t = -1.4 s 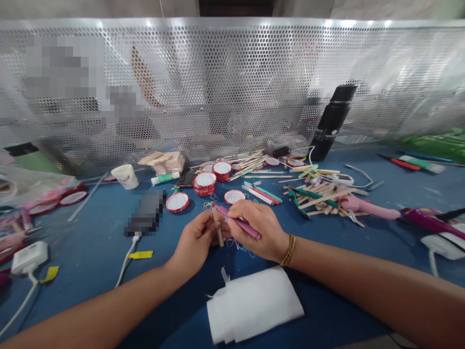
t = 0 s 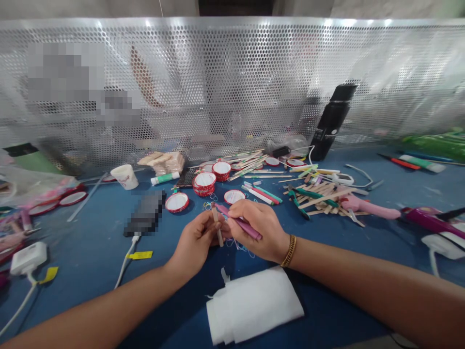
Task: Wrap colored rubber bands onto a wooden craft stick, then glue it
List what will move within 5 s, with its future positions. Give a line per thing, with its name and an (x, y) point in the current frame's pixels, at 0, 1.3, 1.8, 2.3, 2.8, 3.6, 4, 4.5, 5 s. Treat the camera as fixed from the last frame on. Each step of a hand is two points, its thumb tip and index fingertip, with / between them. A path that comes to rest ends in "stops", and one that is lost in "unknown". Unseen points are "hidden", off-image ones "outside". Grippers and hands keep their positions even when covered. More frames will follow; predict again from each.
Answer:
purple marker: (239, 221) (237, 223) (237, 223) (236, 222) (238, 224) (251, 191) (249, 196) (253, 194) (266, 185)
left hand: (229, 220)/(226, 221) (228, 220)/(228, 220) (227, 221)/(227, 220) (228, 221)/(227, 220) (227, 220)/(227, 219) (222, 217)/(221, 218) stops
right hand: (232, 220)/(231, 222) (230, 223)/(230, 224) (230, 222)/(230, 224) (228, 223)/(228, 224) (230, 223)/(230, 225) (244, 192)/(240, 191) (246, 199)/(242, 199) (255, 206)/(252, 203) (271, 194)/(271, 192)

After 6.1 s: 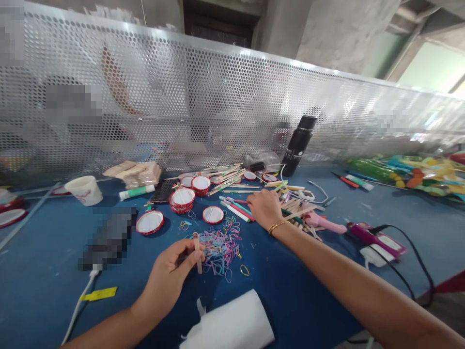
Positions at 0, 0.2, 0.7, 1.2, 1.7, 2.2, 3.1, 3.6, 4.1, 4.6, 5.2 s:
turquoise marker: (242, 207) (242, 207) (242, 207) (241, 209) (238, 210) (225, 266) (218, 264) stops
left hand: (201, 249)/(203, 253) (201, 249)/(203, 254) (201, 250)/(203, 255) (201, 249)/(202, 256) (204, 251)/(204, 254) (207, 253)/(207, 254) (209, 256)/(208, 259) stops
right hand: (250, 203)/(251, 207) (244, 203)/(245, 203) (250, 209)/(251, 213) (249, 211)/(249, 214) (244, 212)/(228, 213) (221, 274)/(207, 261) (213, 265)/(210, 263) (213, 262)/(212, 261) (213, 265)/(210, 263) (214, 262)/(211, 262) (212, 266)/(209, 263)

